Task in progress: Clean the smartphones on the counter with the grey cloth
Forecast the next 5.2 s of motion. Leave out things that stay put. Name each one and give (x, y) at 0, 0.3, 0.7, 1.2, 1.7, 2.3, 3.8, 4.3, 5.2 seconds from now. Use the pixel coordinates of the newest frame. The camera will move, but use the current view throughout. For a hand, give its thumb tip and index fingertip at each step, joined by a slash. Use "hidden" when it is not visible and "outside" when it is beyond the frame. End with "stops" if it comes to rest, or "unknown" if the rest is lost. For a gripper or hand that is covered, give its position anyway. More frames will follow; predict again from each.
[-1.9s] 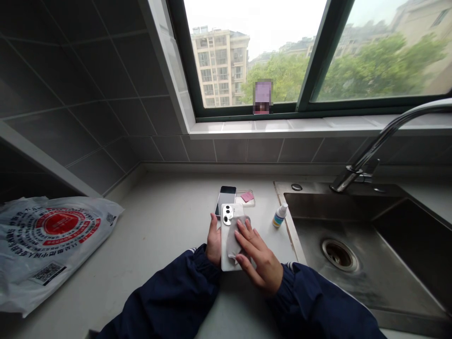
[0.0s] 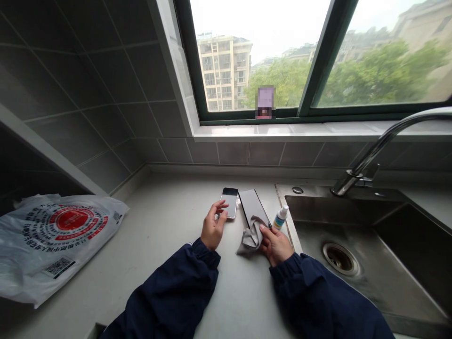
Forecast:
smartphone with black screen and pale rim: (228, 202) (228, 202) (228, 202) (230, 204) (229, 205) (234, 204) (233, 223) (233, 228) (232, 232)
grey cloth: (250, 238) (248, 230) (246, 233) (244, 234) (244, 234) (246, 234) (254, 222) (255, 229) (252, 235)
left hand: (227, 212)/(225, 201) (229, 214)/(224, 203) (223, 209)/(215, 200) (223, 211)/(213, 200) (223, 214)/(214, 202) (227, 219)/(228, 205) (227, 216)/(242, 216) (226, 216)/(246, 219) (226, 221)/(246, 221)
right hand: (257, 225)/(259, 225) (256, 218)/(260, 220) (252, 221)/(256, 217) (250, 226)/(260, 212) (251, 225)/(258, 211) (251, 223)/(250, 219) (261, 220)/(258, 213) (262, 216)/(258, 210) (259, 219)/(256, 220)

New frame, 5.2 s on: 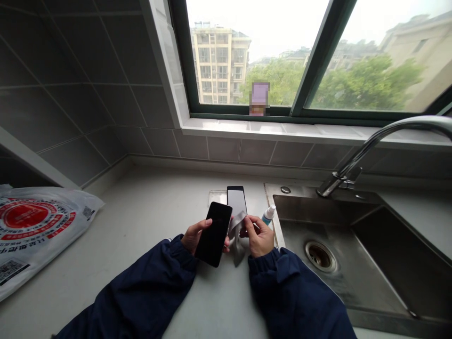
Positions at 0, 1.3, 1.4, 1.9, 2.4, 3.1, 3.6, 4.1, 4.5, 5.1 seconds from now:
smartphone with black screen and pale rim: (214, 234) (212, 236) (213, 236) (219, 235) (220, 231) (224, 240) (221, 245) (220, 244) (221, 250) (223, 250)
grey cloth: (237, 235) (236, 250) (239, 247) (247, 226) (223, 233) (219, 240) (217, 243) (219, 236) (226, 235) (223, 236)
left hand: (211, 220)/(232, 220) (206, 216)/(232, 219) (208, 218)/(233, 220) (212, 210)/(234, 218) (207, 210)/(235, 217) (212, 212)/(235, 215) (214, 214)/(237, 214) (212, 212)/(235, 214) (216, 216)/(237, 222) (216, 218)/(237, 215)
right hand: (246, 218)/(243, 219) (240, 225)/(239, 231) (242, 226)/(236, 228) (240, 235)/(247, 244) (220, 256)/(213, 252) (221, 247)/(216, 229) (220, 249)/(220, 221) (226, 240)/(222, 224) (223, 244)/(216, 232) (225, 242)/(223, 219)

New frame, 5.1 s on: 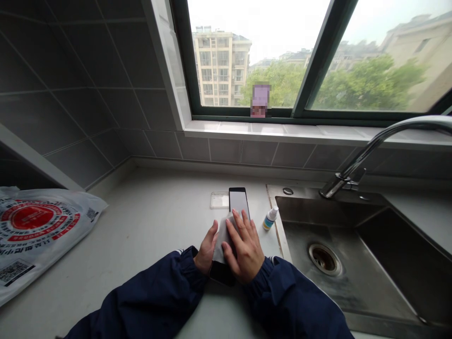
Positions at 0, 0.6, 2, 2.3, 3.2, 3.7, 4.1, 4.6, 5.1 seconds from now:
smartphone with black screen and pale rim: (225, 252) (223, 240) (224, 251) (224, 248) (221, 241) (211, 228) (210, 227) (220, 235) (223, 248)
grey cloth: (226, 238) (223, 239) hidden (225, 238) (225, 232) (218, 239) (215, 241) (219, 241) (225, 233)
left hand: (218, 220)/(239, 217) (207, 216)/(229, 213) (215, 219)/(235, 212) (212, 217)/(231, 212) (210, 215)/(228, 208) (194, 205)/(220, 206) (190, 207)/(221, 210) (201, 212)/(229, 213) (212, 218)/(235, 211)
right hand: (228, 244)/(226, 221) (219, 253)/(217, 227) unknown

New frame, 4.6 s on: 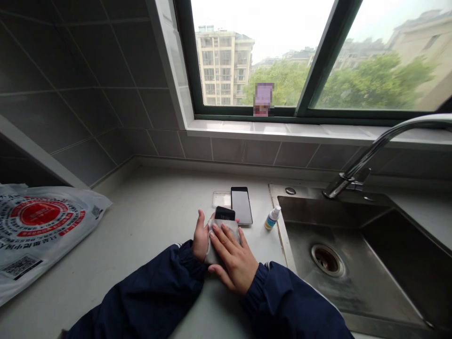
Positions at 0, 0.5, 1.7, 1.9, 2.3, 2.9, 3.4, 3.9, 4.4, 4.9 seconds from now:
smartphone with black screen and pale rim: (222, 234) (225, 246) (209, 223) (208, 223) (213, 225) (224, 235) (226, 246) (225, 245) (224, 235) (216, 228)
grey cloth: (221, 239) (227, 231) (221, 237) (218, 237) (218, 242) (224, 239) (228, 232) (227, 233) (222, 239) (217, 241)
left hand: (203, 210)/(231, 211) (215, 216)/(237, 210) (187, 205)/(215, 203) (187, 206)/(213, 202) (191, 207)/(220, 207) (204, 212)/(226, 209) (213, 217)/(236, 210) (211, 217)/(234, 211) (203, 212)/(227, 208) (193, 207)/(219, 205)
right hand: (212, 266)/(211, 234) (224, 246)/(228, 218) (214, 264)/(209, 239) (210, 274)/(205, 244) (206, 283)/(202, 246) (215, 260)/(215, 231) (224, 246)/(228, 219) (221, 249)/(224, 222) (214, 261)/(213, 231) (208, 275)/(204, 243)

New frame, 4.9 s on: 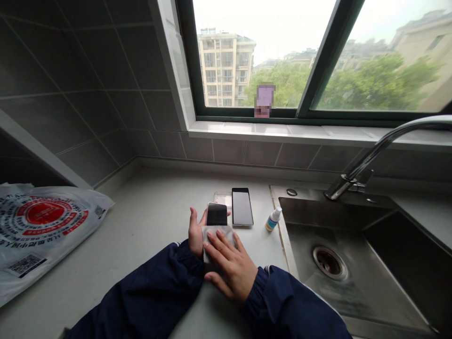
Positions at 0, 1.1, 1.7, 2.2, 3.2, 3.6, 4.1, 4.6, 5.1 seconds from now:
smartphone with black screen and pale rim: (217, 229) (214, 228) (222, 235) (226, 248) (225, 247) (224, 243) (216, 231) (211, 225) (220, 230)
grey cloth: (218, 242) (217, 244) (221, 241) (228, 235) (227, 235) (227, 234) (221, 237) (217, 238) (220, 242)
left hand: (194, 207)/(219, 205) (192, 208)/(215, 205) (203, 212)/(227, 211) (214, 218)/(234, 210) (211, 216)/(234, 210) (208, 215)/(229, 210) (197, 207)/(222, 203) (190, 206)/(220, 208) (199, 209)/(221, 206)
right hand: (209, 276)/(205, 244) (208, 277)/(204, 246) (214, 263)/(214, 232) (222, 250)/(226, 222) (223, 248)/(227, 221) (225, 247)/(228, 220) (219, 258)/(216, 234) (212, 273)/(205, 248) (212, 268)/(206, 243)

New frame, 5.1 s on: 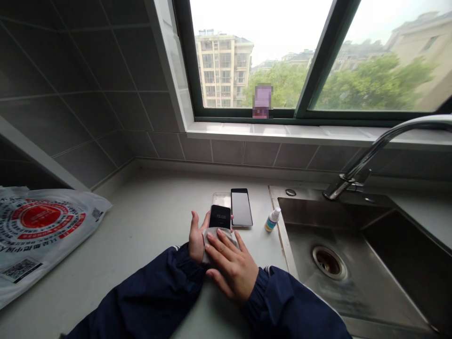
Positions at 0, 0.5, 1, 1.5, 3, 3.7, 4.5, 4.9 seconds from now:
smartphone with black screen and pale rim: (219, 232) (224, 248) (219, 236) (209, 227) (224, 248) (224, 248) (218, 235) (210, 225)
grey cloth: (219, 243) (226, 235) (226, 236) (218, 240) (226, 240) (226, 237) (225, 239) (216, 240)
left hand: (197, 210)/(220, 207) (209, 217)/(232, 211) (200, 210)/(222, 205) (190, 207)/(218, 208) (212, 220)/(234, 215) (207, 218)/(228, 214) (198, 210)/(222, 205) (188, 206)/(214, 203)
right hand: (211, 270)/(205, 245) (223, 249)/(226, 221) (223, 250)/(225, 223) (215, 264)/(209, 246) (218, 256)/(222, 226) (224, 248)/(230, 220) (221, 253)/(222, 225) (213, 271)/(207, 245)

